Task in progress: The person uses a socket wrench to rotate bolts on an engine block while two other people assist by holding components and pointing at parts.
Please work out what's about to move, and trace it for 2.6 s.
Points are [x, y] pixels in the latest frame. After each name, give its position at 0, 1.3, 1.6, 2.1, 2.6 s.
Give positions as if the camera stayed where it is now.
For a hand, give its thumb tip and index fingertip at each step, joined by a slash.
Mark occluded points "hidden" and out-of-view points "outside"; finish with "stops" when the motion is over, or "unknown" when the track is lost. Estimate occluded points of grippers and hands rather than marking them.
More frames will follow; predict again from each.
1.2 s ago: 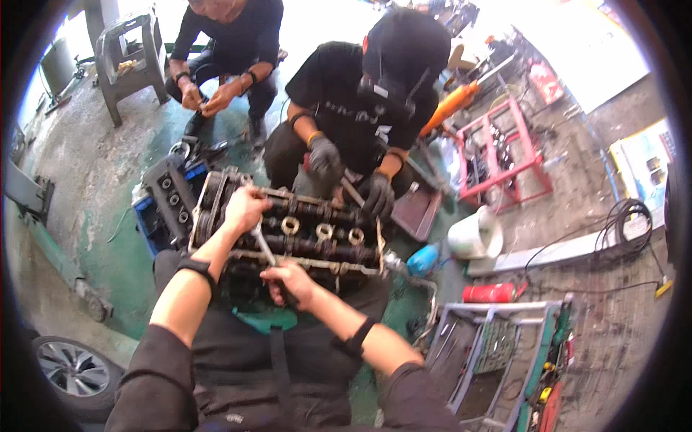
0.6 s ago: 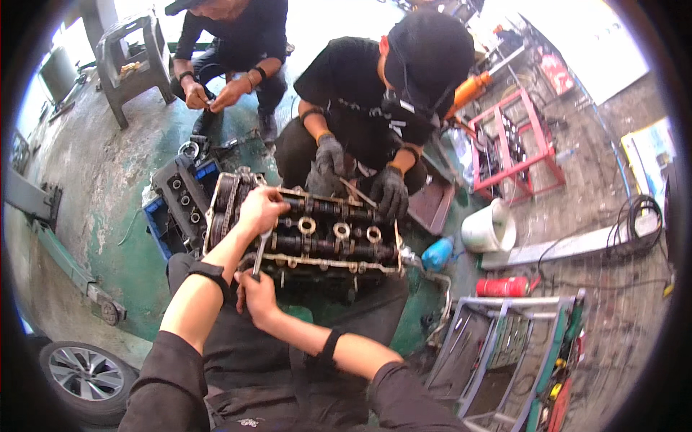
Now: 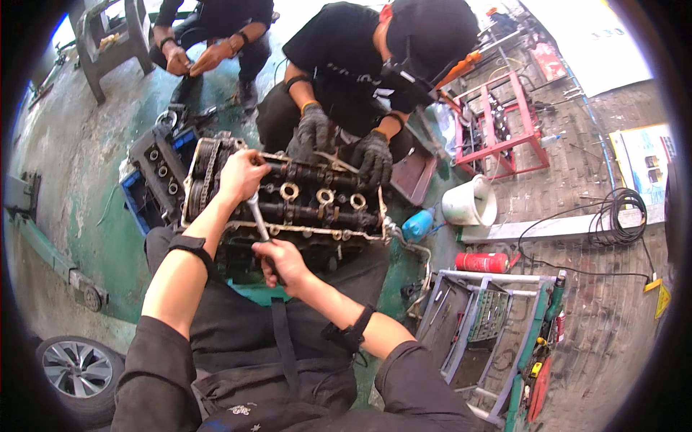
socket wrench: [263, 231] [249, 232] [239, 232] [287, 217] [250, 234]
right hand: [257, 245]/[263, 256] [241, 245]/[248, 261] [223, 241]/[224, 256] [290, 221]/[289, 229] [244, 241]/[243, 248]

